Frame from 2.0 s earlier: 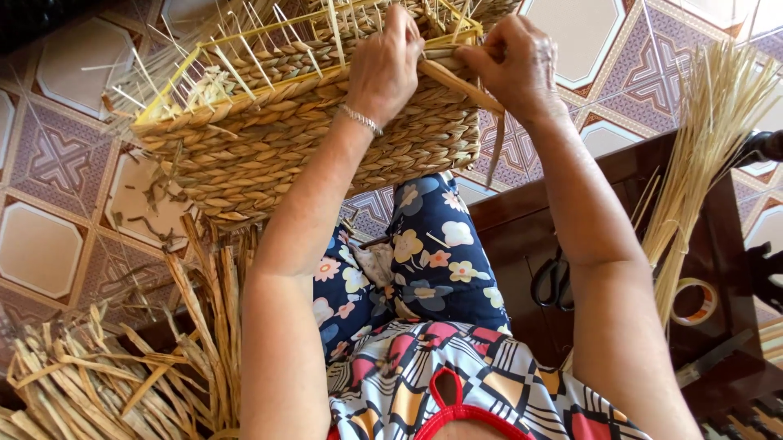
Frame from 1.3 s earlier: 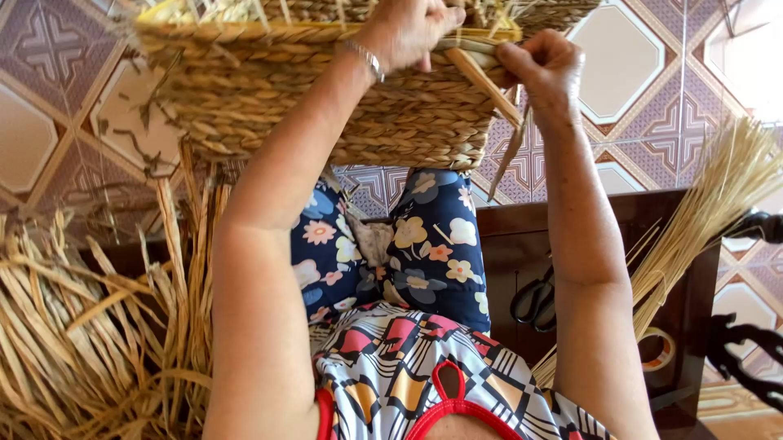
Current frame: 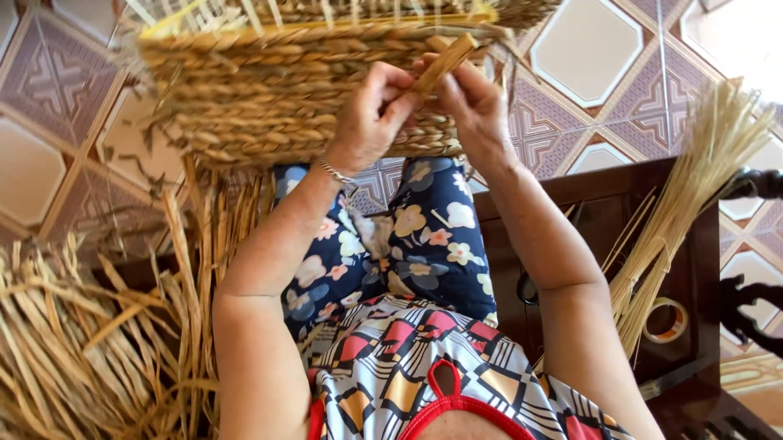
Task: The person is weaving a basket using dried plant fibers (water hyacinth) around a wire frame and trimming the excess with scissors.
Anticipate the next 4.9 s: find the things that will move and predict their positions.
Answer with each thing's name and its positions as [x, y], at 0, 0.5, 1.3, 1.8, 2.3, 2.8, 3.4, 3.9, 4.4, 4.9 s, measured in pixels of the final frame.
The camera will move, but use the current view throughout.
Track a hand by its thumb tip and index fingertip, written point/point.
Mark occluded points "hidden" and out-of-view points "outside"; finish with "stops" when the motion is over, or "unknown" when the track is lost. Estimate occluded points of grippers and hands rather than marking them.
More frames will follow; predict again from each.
woven water hyacinth basket on a yellow wire frame: [312, 83] [323, 72] [319, 60] [323, 61] [331, 56] [333, 55] [323, 53] [325, 58] [336, 53] [329, 52]
dried water hyacinth strand: [443, 65] [472, 36] [465, 17] [484, 41] [501, 9] [485, 24] [519, 36] [522, 49] outside outside
left hand: [414, 96]/[409, 86] [441, 20]/[439, 10] [441, 10]/[439, 6] [452, 14]/[469, 11] [483, 20]/[473, 19] [465, 22]/[460, 21] outside [476, 32]/[478, 34] [459, 35]/[472, 35] [469, 17]/[473, 9]
right hand: [448, 75]/[431, 67] outside/[541, 10] [467, 30]/[484, 29] [508, 46]/[520, 53] outside [492, 27]/[519, 41] [507, 97]/[511, 96] [559, 31]/[560, 42] [490, 42]/[491, 30] [463, 60]/[485, 38]

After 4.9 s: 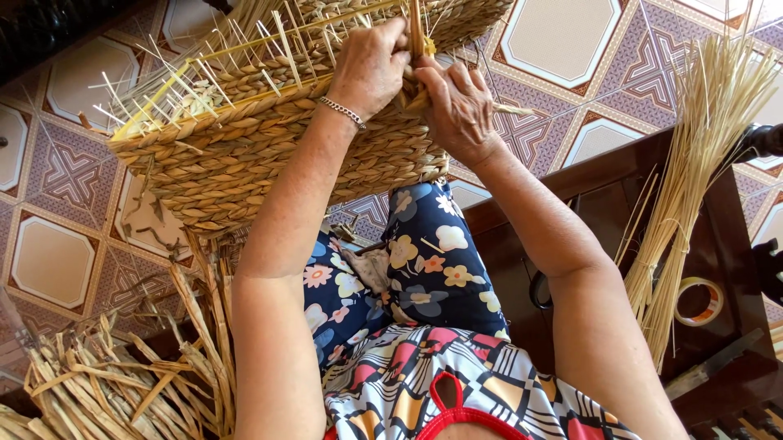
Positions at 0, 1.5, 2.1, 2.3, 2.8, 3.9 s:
woven water hyacinth basket on a yellow wire frame: [281, 122] [282, 110] [281, 113] [282, 111] [284, 104] [289, 106]
dried water hyacinth strand: [417, 31] [396, 33] [414, 76] [408, 89] [383, 46] [480, 47]
left hand: [406, 51]/[408, 43] [424, 70]/[430, 46] [418, 50]/[419, 38] [422, 46]/[419, 36] [413, 44]/[420, 14] [426, 46]/[422, 41]
right hand: [408, 96]/[420, 73] [436, 41]/[434, 46] [459, 30]/[456, 35] [469, 22]/[466, 21] [456, 32]/[459, 33] [552, 34]/[542, 27]

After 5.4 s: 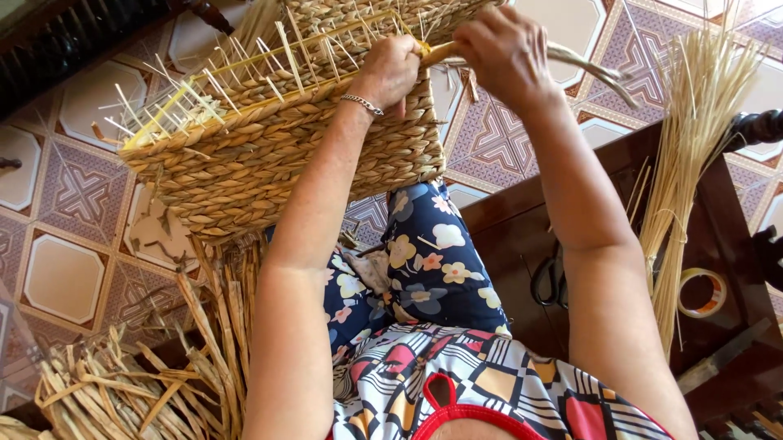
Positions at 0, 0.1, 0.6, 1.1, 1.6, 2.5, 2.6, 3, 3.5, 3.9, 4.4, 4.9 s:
woven water hyacinth basket on a yellow wire frame: [281, 127] [282, 129] [278, 131] [337, 156] [324, 195] [353, 187] [349, 190] [341, 196] [351, 194] [360, 185] [357, 186] [340, 204]
dried water hyacinth strand: [450, 51] [441, 50] [431, 65] hidden hidden hidden hidden hidden hidden hidden hidden hidden
left hand: [413, 50]/[414, 67] [418, 47]/[416, 70] [400, 49]/[391, 71] [229, 128]/[241, 148] [168, 201]/[187, 200] [293, 167]/[294, 165] [306, 166]/[302, 170] [282, 214]/[289, 192] [297, 196]/[291, 192] [286, 183]/[283, 201] [298, 171]/[295, 162] [296, 229]/[290, 197]
right hand: [454, 43]/[461, 41] [452, 32]/[456, 35] [440, 57]/[445, 71] [472, 31]/[462, 49] [459, 160]/[455, 167] [327, 228]/[310, 205] [337, 208]/[322, 181] [325, 210]/[318, 209] [340, 181]/[342, 168] [315, 190]/[342, 183] [319, 249]/[328, 222] [313, 235]/[307, 235]

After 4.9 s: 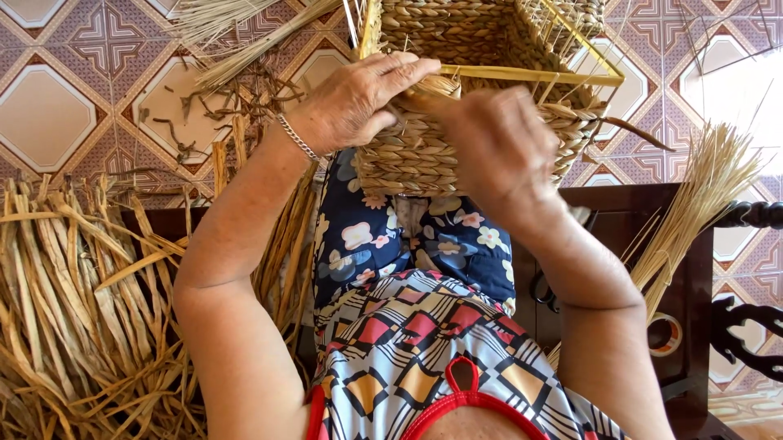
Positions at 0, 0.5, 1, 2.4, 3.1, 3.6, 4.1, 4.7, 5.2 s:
woven water hyacinth basket on a yellow wire frame: [471, 95] [473, 99] [472, 98] [460, 82] [479, 98] [489, 99] [489, 95] [501, 105] [501, 102]
left hand: [397, 109]/[439, 60] [413, 79]/[418, 61] [411, 77]/[432, 48] [406, 15]/[408, 24] [433, 74]/[427, 63] [424, 85]/[431, 72] [427, 30]/[445, 23] [447, 90]/[472, 86] [455, 81]/[460, 91]
right hand: [451, 107]/[449, 104] [498, 47]/[495, 55] [460, 75]/[473, 74] [488, 139]/[487, 131] [515, 89]/[517, 83] [449, 109]/[449, 89] [452, 117]/[451, 92] [460, 122]/[459, 105] [481, 109]/[470, 100]

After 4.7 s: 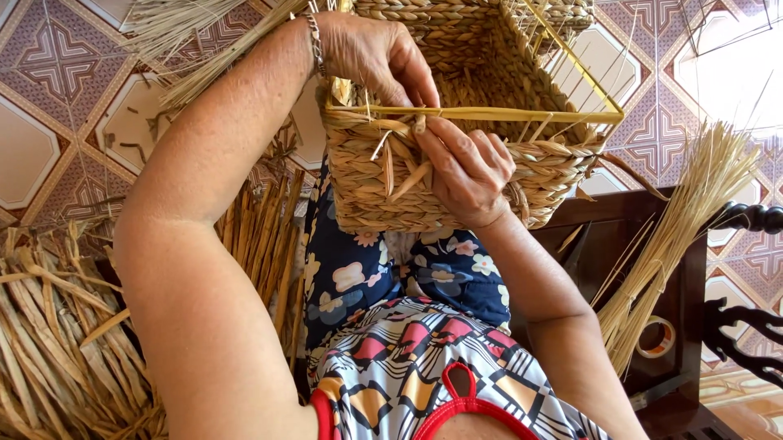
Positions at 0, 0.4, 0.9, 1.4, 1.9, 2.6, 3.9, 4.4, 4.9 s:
woven water hyacinth basket on a yellow wire frame: [462, 122] [463, 119] [456, 123] [455, 121] [463, 120] [448, 114] [430, 107] [438, 114] [444, 113]
left hand: [412, 112]/[436, 106] [419, 103]/[425, 111] [415, 39]/[399, 49] [427, 85]/[403, 102] [459, 95]/[456, 81] [423, 23]/[432, 29] [373, 100]/[391, 95] [371, 111]/[390, 114] [397, 28]/[390, 37]
right hand: [425, 141]/[422, 126] [445, 127]/[432, 120] [411, 152]/[409, 121] [415, 150]/[406, 125] [442, 145]/[446, 143] [463, 120]/[473, 115] [415, 150]/[427, 129] [458, 89]/[487, 88] [447, 91]/[482, 80]

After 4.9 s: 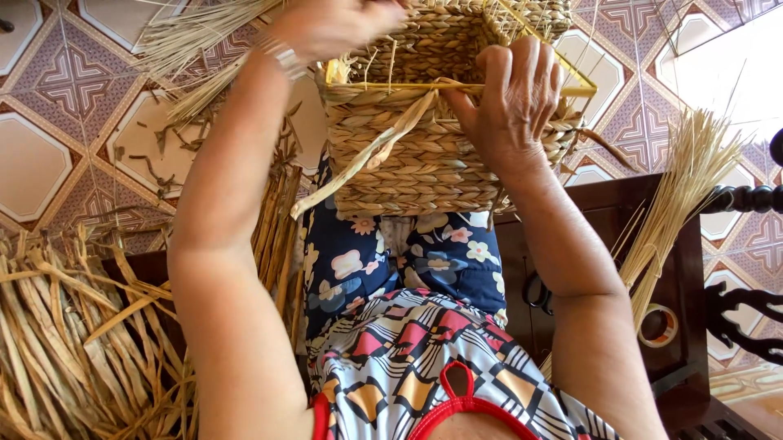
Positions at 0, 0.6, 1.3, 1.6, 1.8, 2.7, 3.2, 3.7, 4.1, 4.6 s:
left hand: [399, 18]/[391, 28] [429, 55]/[452, 55] [398, 15]/[388, 15] outside [408, 40]/[396, 44] [392, 95]/[389, 90] [416, 77]/[412, 75] [432, 13]/[440, 23] [387, 50]/outside [394, 81]/[382, 82]
right hand: [449, 83]/[485, 72] [452, 120]/[474, 92] [422, 130]/[422, 88] [421, 123]/[406, 83] [418, 121]/[404, 89] [426, 123]/[420, 93] [433, 116]/[449, 62] [435, 108]/[443, 69] [456, 64]/[448, 70] outside

